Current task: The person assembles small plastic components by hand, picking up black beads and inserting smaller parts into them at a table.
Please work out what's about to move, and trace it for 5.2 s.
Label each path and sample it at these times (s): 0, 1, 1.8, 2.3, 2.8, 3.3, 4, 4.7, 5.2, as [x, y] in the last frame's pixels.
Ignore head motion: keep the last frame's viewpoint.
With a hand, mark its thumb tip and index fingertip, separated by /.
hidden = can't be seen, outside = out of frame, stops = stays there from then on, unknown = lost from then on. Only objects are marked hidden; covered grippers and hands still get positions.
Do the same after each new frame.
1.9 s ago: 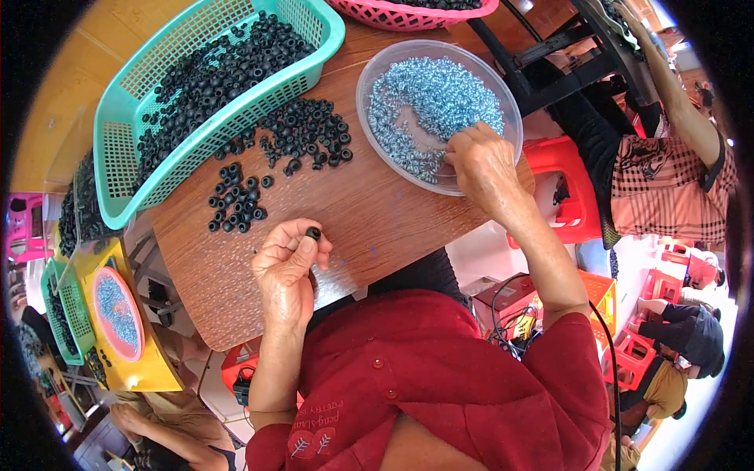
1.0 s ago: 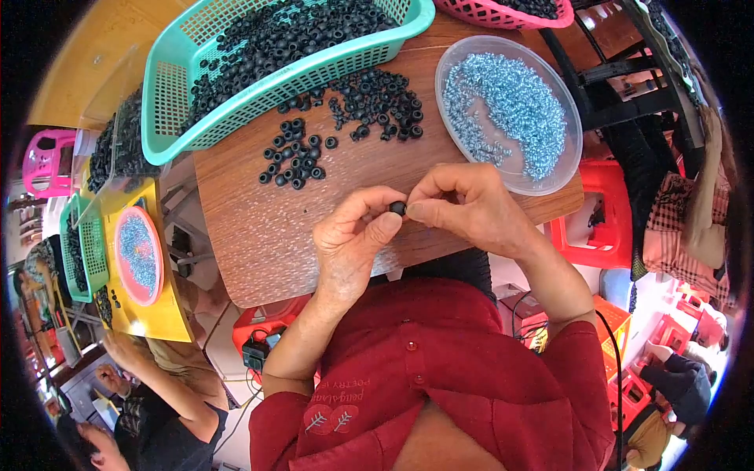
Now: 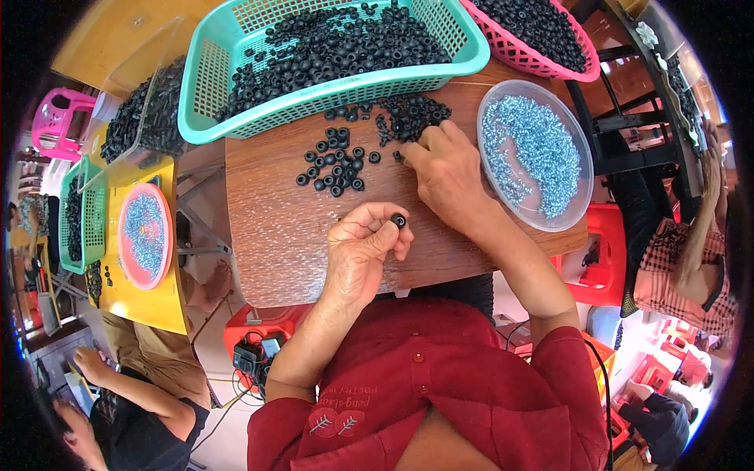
black plastic bead: [398, 220] [406, 215] [419, 219] [414, 220] [420, 221] [422, 217] [421, 230] [422, 226] hidden
small black plug: [398, 155] [412, 199] [428, 215] hidden hidden hidden hidden hidden hidden
left hand: [391, 224]/[399, 215] [397, 220]/[405, 207] [415, 224]/[416, 208] [410, 225]/[413, 210] [415, 227]/[419, 213] [412, 220]/[414, 208] [410, 226]/[417, 222] [408, 221]/[419, 225] [413, 190]/[415, 165]
right hand: [421, 168]/[410, 159] [419, 208]/[415, 199] [436, 225]/[435, 214] [430, 224]/[433, 217] [436, 223]/[435, 214] [435, 235]/[436, 211] [428, 238]/[437, 227] [425, 236]/[433, 223] [569, 54]/[584, 20]

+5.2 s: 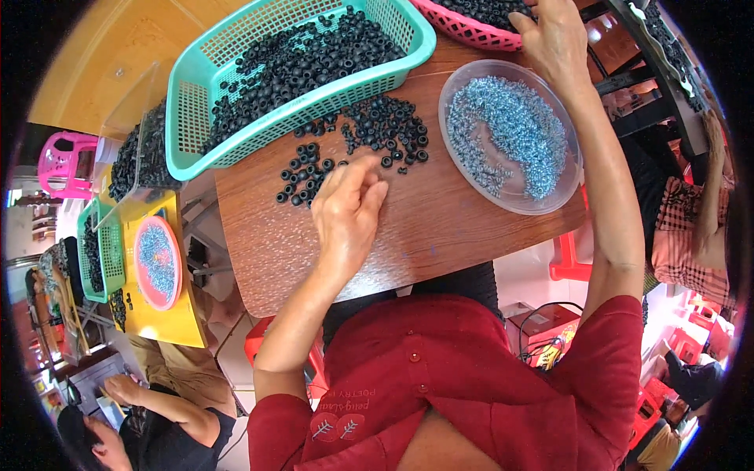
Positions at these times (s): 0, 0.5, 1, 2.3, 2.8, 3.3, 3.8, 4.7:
black plastic bead: hidden hidden [401, 200] [417, 219] [418, 220] [418, 219] [417, 214] [399, 221]
small translucent blue insert: hidden hidden hidden hidden hidden [505, 162] [450, 188] hidden
left hand: [381, 192]/[376, 167] [380, 176]/[377, 163] [392, 197]/[400, 196] [416, 223]/[415, 211] [416, 225]/[416, 213] [416, 225]/[416, 213] [416, 221]/[415, 209] [399, 232]/[397, 213]
right hand: [518, 16]/outside [528, 122]/[529, 105] [457, 203]/[458, 191] [527, 181]/[528, 177] [512, 173]/[521, 170] [513, 171]/[516, 168] [458, 195]/[463, 186] [412, 227]/[417, 216]

